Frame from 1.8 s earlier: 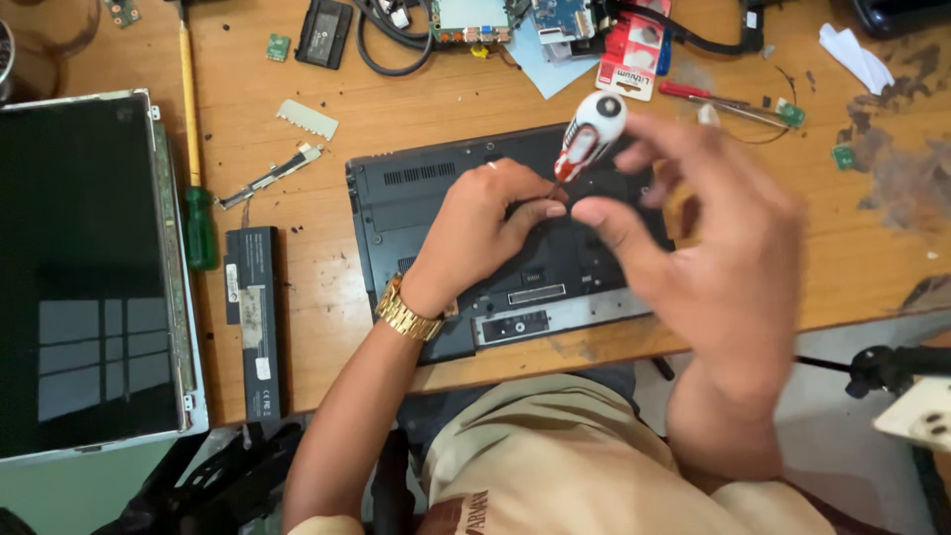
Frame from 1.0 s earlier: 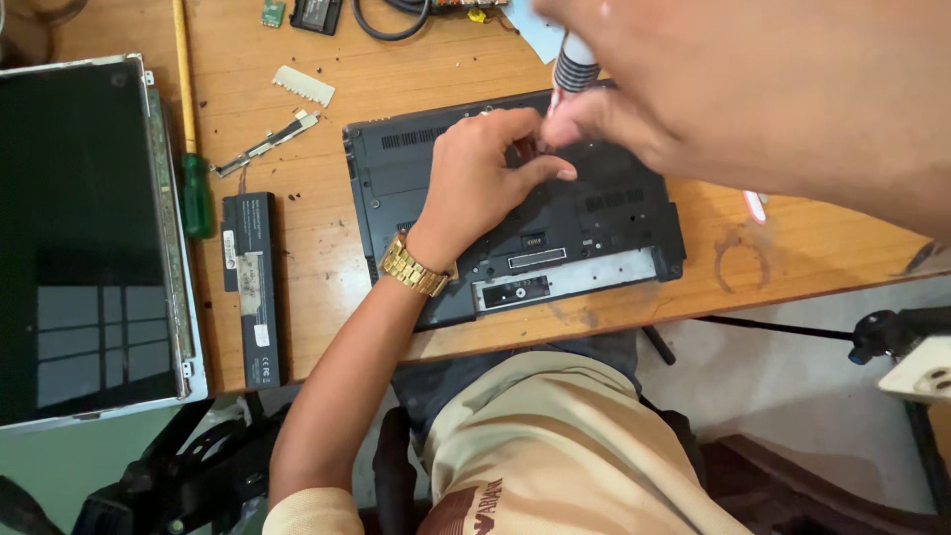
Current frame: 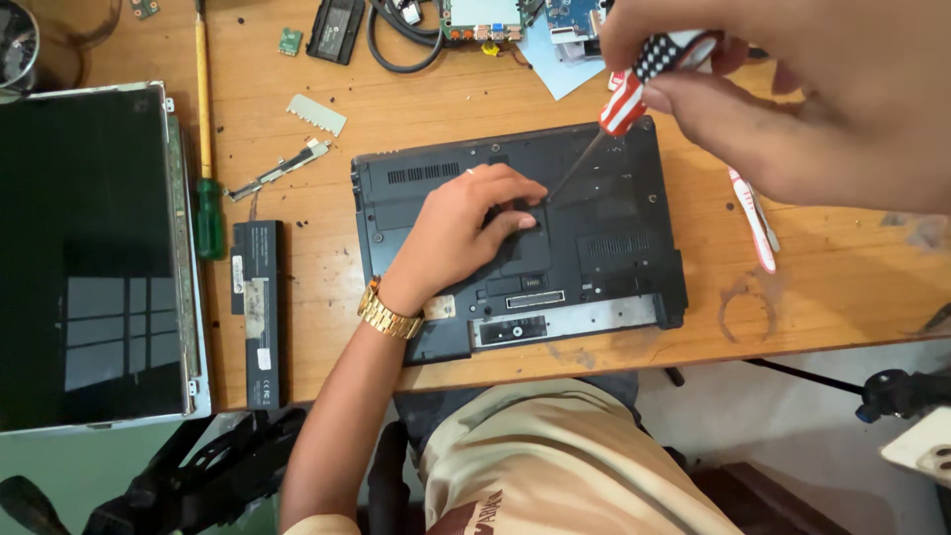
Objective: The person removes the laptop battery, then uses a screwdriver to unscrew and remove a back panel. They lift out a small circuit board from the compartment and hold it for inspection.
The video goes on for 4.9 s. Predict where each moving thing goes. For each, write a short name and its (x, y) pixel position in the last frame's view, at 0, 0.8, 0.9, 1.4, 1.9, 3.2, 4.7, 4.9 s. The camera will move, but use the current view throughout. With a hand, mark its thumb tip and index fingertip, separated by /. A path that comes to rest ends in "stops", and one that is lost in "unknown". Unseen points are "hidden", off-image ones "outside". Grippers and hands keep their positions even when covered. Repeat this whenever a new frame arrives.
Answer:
stars-and-stripes screwdriver: (624, 104) (568, 149) (568, 136) (563, 151) (613, 126) (580, 170) (593, 168) (597, 163)
left hand: (530, 220)/(538, 190) (543, 213)/(541, 195) (544, 213)/(536, 196) (552, 221)/(538, 203) (519, 219)/(525, 199) (539, 223)/(539, 209) (503, 220)/(546, 205) (508, 217)/(547, 204)
right hand: (643, 94)/(623, 73) (594, 154)/(576, 131) (589, 152)/(578, 110) (586, 191)/(566, 116) (654, 130)/(622, 75) (643, 183)/(591, 151) (647, 180)/(600, 143) (663, 169)/(611, 134)

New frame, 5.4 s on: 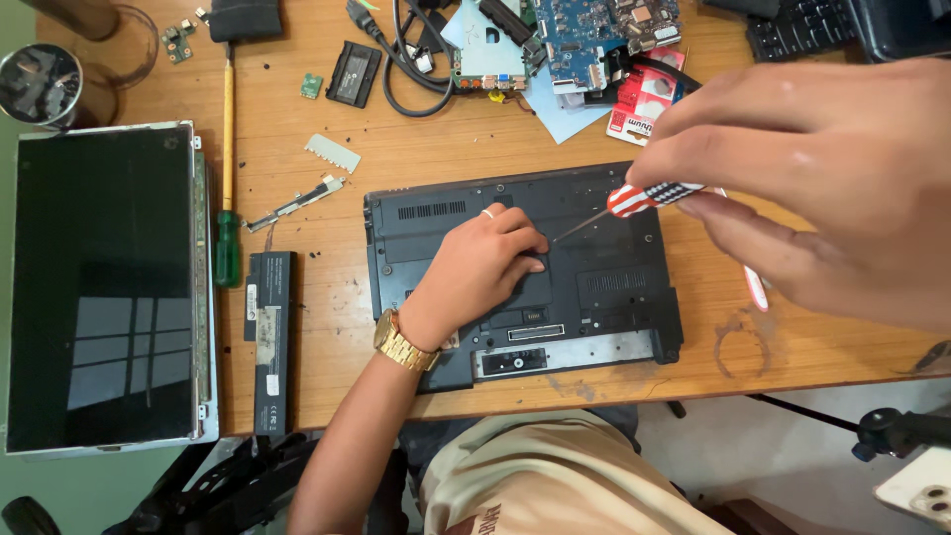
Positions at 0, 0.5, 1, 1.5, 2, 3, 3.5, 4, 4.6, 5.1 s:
stars-and-stripes screwdriver: (630, 201) (664, 185) (669, 175) (669, 177) (671, 178) (592, 225) (576, 217) (576, 221) (562, 240) (595, 231)
left hand: (540, 265)/(539, 255) (526, 262)/(530, 257) (532, 260)/(527, 257) (537, 259)/(529, 256) (539, 246)/(519, 247) (557, 268)/(551, 255) (555, 270)/(554, 255) (570, 279)/(536, 257) (556, 271)/(560, 252) (555, 269)/(557, 248)
right hand: (688, 203)/(649, 170) (727, 190)/(686, 149) (734, 176)/(690, 139) (731, 177)/(684, 140) (731, 179)/(687, 139) (613, 255)/(588, 196) (605, 230)/(542, 217) (671, 178)/(647, 155) (556, 261)/(549, 250) (575, 255)/(575, 240)

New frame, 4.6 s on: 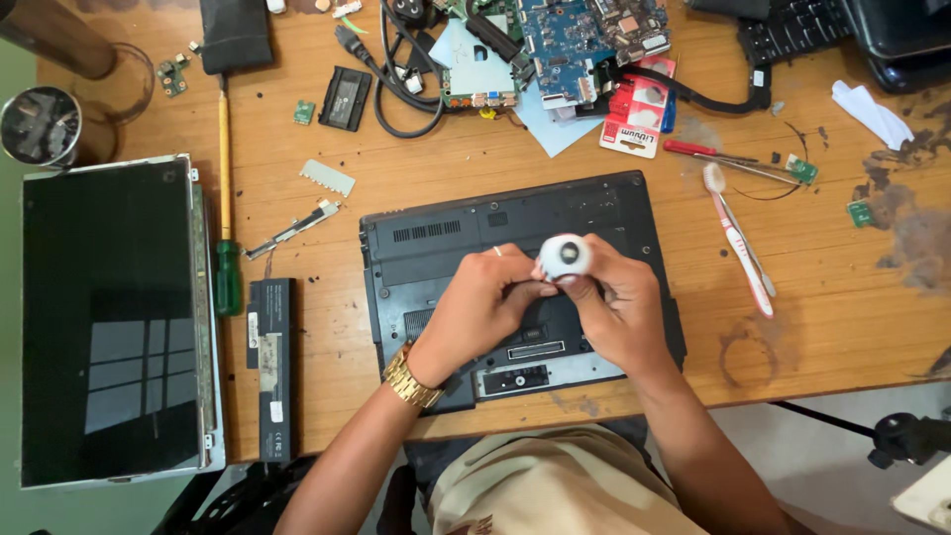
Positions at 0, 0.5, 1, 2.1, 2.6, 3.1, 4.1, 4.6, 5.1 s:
stars-and-stripes screwdriver: (562, 260) (594, 251) (619, 258) (738, 241) (686, 257) (632, 252) (598, 263) (585, 279) (589, 263)
left hand: (557, 291)/(560, 272) (556, 289)/(557, 268) (556, 290)/(555, 278) (534, 292)/(534, 287) (543, 284)/(547, 275) (544, 291)/(555, 277) (544, 294)/(541, 282) (546, 295)/(537, 281) (548, 292)/(548, 274)
right hand: (556, 282)/(549, 271) (574, 276)/(574, 261) (571, 290)/(580, 269) (661, 260)/(671, 242) (619, 271)/(617, 261) (588, 269)/(582, 254) (565, 288)/(557, 265) (564, 290)/(562, 274) (562, 290)/(574, 267)

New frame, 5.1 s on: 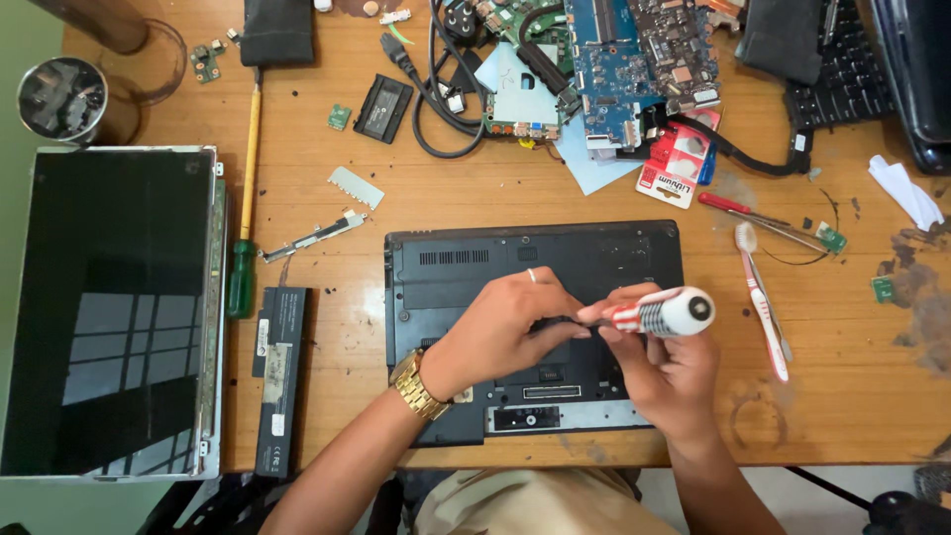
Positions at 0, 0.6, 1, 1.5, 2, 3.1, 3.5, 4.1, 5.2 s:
stars-and-stripes screwdriver: (630, 315) (774, 278) (769, 276) (764, 283) (775, 294) (782, 261) (756, 242) (711, 253) (711, 253)
metal pry tool: (774, 321) (774, 321) (774, 321) (774, 321) (774, 321) (774, 321) (774, 321) (774, 321) (796, 276)
metal tweezers: (789, 232) (789, 232) (789, 232) (789, 232) (789, 232) (789, 232) (789, 232) (771, 215) (799, 233)
left hand: (583, 339)/(586, 321) (537, 328)/(529, 322) (555, 352)/(564, 341) (560, 345)/(560, 337) (555, 340)/(558, 328) (552, 320)/(559, 311) (546, 324)/(564, 308) (504, 358)/(507, 343) (485, 369)/(480, 349)
right hand: (598, 339)/(615, 318) (691, 299)/(698, 287) (701, 300)/(705, 285) (697, 313)/(698, 299) (706, 316)/(708, 302) (737, 300)/(737, 286) (734, 294)/(738, 281) (787, 234)/(797, 226) (802, 274)/(810, 275)

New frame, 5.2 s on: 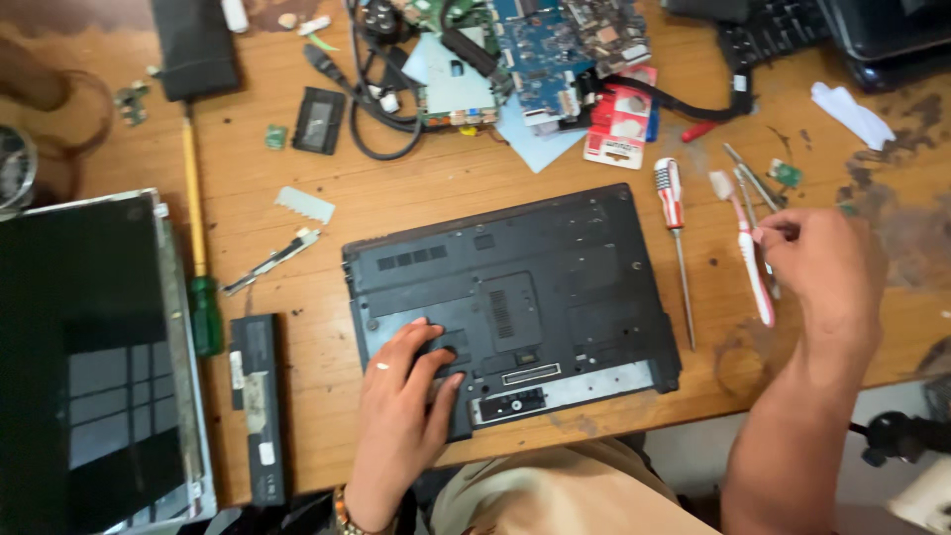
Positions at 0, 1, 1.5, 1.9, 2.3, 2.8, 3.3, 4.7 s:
metal pry tool: (756, 233) (648, 327) (610, 342) (615, 391) (631, 396) (687, 293) (672, 267) (672, 267)
small black laptop cover panel: (511, 311) (511, 311) (511, 311) (512, 337) (523, 321) (400, 356) stops
left hand: (451, 378)/(442, 359) (461, 379)/(451, 356) (479, 384)/(467, 347) (508, 387)/(492, 337) (513, 356)/(507, 325) (374, 352)/(356, 335) (512, 409)/(500, 375) (539, 428)/(520, 356)
right hand: (762, 230)/(770, 230) (615, 331)/(620, 324) (579, 342)/(589, 340) (573, 377)/(590, 371) (586, 382)/(607, 373) (667, 278)/(691, 309) (581, 296)/(594, 290) (491, 292)/(501, 281)

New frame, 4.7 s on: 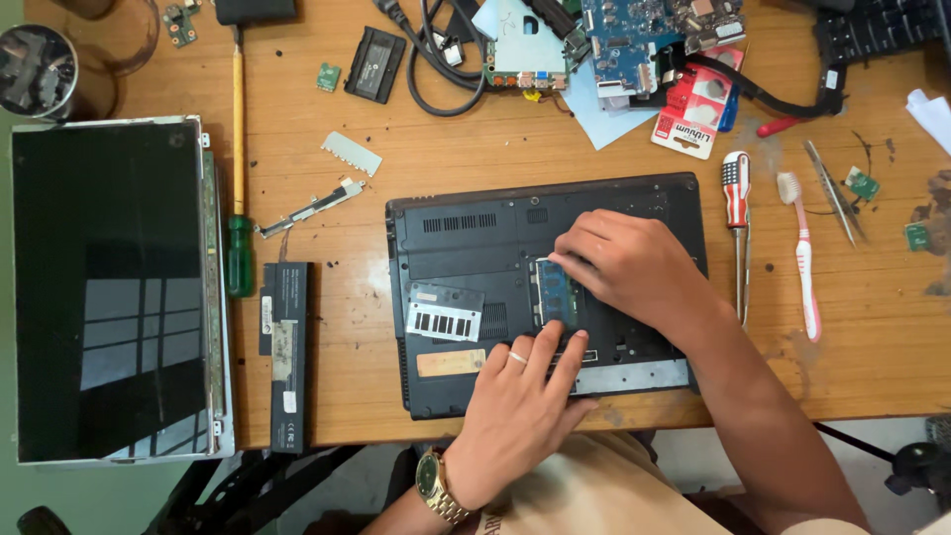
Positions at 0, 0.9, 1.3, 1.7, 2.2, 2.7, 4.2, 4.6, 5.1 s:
blue RAM module: (556, 293) (561, 292) (563, 293) (566, 293) (582, 288) (603, 302) (528, 287) (538, 288) (560, 291)
left hand: (587, 406)/(578, 331) (596, 388)/(554, 341) (585, 377)/(544, 340) (584, 373)/(546, 340) (586, 368)/(548, 336) (569, 347)/(563, 339) (507, 357)/(490, 325) (550, 366)/(517, 298) (538, 360)/(541, 297)
right hand: (555, 260)/(568, 250) (571, 286)/(575, 250) (577, 332)/(572, 258) (597, 316)/(598, 247) (599, 321)/(599, 247) (590, 349)/(639, 274) (542, 297)/(546, 319) (553, 296)/(552, 316) (587, 322)/(571, 356)

